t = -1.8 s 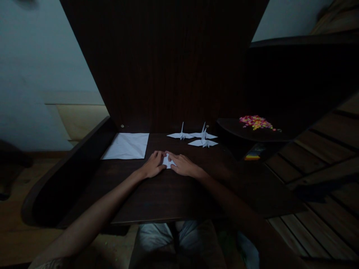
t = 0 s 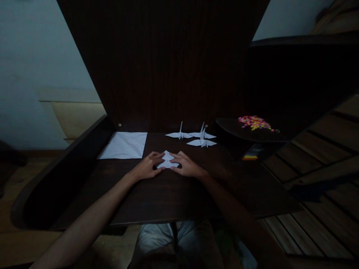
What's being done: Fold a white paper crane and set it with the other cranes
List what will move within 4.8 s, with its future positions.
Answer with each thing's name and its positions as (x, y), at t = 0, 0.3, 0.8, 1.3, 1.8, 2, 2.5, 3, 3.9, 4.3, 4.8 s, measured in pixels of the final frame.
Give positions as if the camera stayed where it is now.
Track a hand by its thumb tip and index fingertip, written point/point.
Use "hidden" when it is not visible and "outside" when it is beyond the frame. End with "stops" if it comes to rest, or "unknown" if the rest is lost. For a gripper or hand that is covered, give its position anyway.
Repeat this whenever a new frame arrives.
partly folded white origami paper: (167, 161) (166, 158) (170, 161) (168, 169) (170, 170) (169, 171) (169, 170) (172, 171) (169, 168) stops
left hand: (164, 169)/(167, 161) (164, 166)/(167, 164) (165, 157)/(163, 154) (167, 162)/(168, 158) (165, 164)/(167, 158) (165, 160)/(168, 158) (165, 160)/(167, 156) (168, 170)/(169, 160) (167, 165)/(167, 163) (166, 160)/(165, 160) (167, 161)/(165, 161)
right hand: (171, 169)/(168, 164) (171, 164)/(167, 163) (174, 155)/(174, 151) (171, 161)/(168, 156) (175, 155)/(171, 158) (172, 162)/(170, 155) (174, 157)/(171, 152) (173, 157)/(172, 151) (170, 163)/(174, 156) (171, 156)/(168, 155) (169, 162)/(169, 158)

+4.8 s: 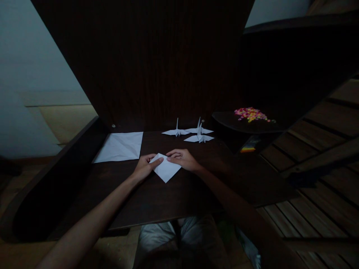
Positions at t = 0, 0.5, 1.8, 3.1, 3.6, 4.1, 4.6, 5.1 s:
partly folded white origami paper: (165, 167) (163, 162) (169, 167) (164, 165) (165, 167) (166, 172) (165, 175) (159, 158)
left hand: (165, 159)/(163, 160) (161, 157)/(160, 157) (167, 165)/(166, 165) (167, 164)/(162, 161) (166, 159)/(166, 162) (170, 175)/(169, 171) (169, 178)/(170, 175) (160, 157)/(156, 151)
right hand: (167, 160)/(166, 156) (171, 155)/(171, 156) (171, 154)/(171, 156) (170, 158)/(168, 160) (165, 162)/(171, 165) (167, 156)/(171, 163) (168, 155)/(170, 159) (172, 151)/(173, 152)

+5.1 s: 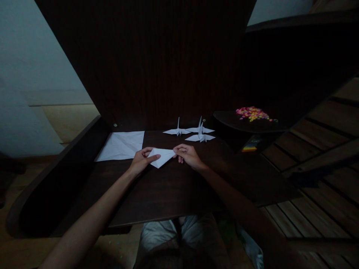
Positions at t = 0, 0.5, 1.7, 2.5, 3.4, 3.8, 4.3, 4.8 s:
partly folded white origami paper: (160, 157) (161, 159) (170, 167) (168, 162) stops
left hand: (161, 156)/(158, 150) (162, 154)/(159, 154) (161, 163)/(163, 162) (160, 160)/(159, 162) (163, 173)/(164, 163) (162, 171)/(163, 164) (161, 169)/(162, 165) (156, 162)/(162, 162)
right hand: (173, 150)/(174, 151) (166, 165)/(166, 156) (177, 158)/(174, 157) (175, 153)/(176, 154) (173, 164)/(170, 160) (176, 174)/(171, 160) (176, 168)/(173, 163) (176, 170)/(172, 158)

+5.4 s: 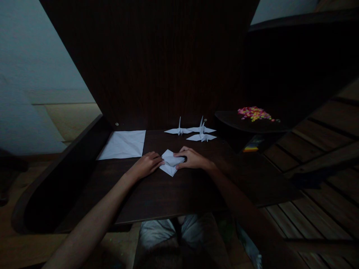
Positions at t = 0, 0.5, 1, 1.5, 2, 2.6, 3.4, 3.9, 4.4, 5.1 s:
partly folded white origami paper: (171, 163) (171, 164) (169, 162) (167, 166) (168, 163) (166, 163) (166, 160) stops
left hand: (163, 164)/(163, 163) (161, 163)/(165, 156) (160, 160)/(162, 155) (161, 161)/(164, 155) (170, 165)/(171, 163) (173, 173)/(175, 166) (172, 172)/(171, 169) (172, 171)/(170, 169) (173, 169)/(175, 160) (167, 162)/(172, 153)
right hand: (176, 170)/(173, 156) (175, 160)/(172, 157) (174, 158)/(172, 155) (173, 162)/(172, 159) (173, 163)/(171, 157) (169, 154)/(174, 159) (178, 159)/(177, 157) (176, 163)/(177, 160) (175, 158)/(179, 162) (176, 157)/(171, 155)

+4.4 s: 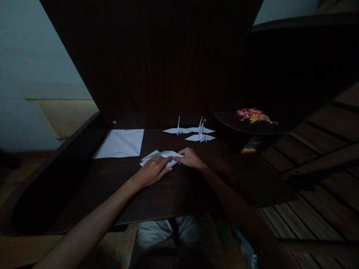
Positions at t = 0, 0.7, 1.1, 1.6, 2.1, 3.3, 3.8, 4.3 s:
partly folded white origami paper: (163, 160) (162, 161) (161, 162) (162, 162) (161, 162) (162, 160) (171, 169) (168, 172)
left hand: (171, 169)/(173, 160) (165, 163)/(170, 153) (162, 162)/(166, 152) (164, 166)/(167, 155) (164, 166)/(167, 155) (165, 164)/(166, 154) (168, 164)/(168, 156) (170, 167)/(168, 156)
right hand: (173, 158)/(177, 162) (174, 157)/(169, 155) (171, 160)/(167, 156) (172, 163)/(168, 157) (176, 167)/(170, 161) (176, 159)/(176, 157) (178, 149)/(180, 142) (172, 152)/(173, 148)

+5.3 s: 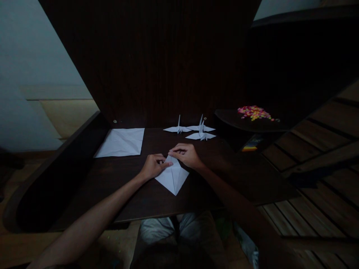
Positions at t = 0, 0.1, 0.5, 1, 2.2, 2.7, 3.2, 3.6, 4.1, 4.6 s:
partly folded white origami paper: (172, 175) (172, 176) (172, 177) (171, 178) (168, 183) stops
left hand: (173, 164)/(167, 167) (173, 164)/(167, 168) (173, 162)/(171, 164) (170, 157)/(170, 159) stops

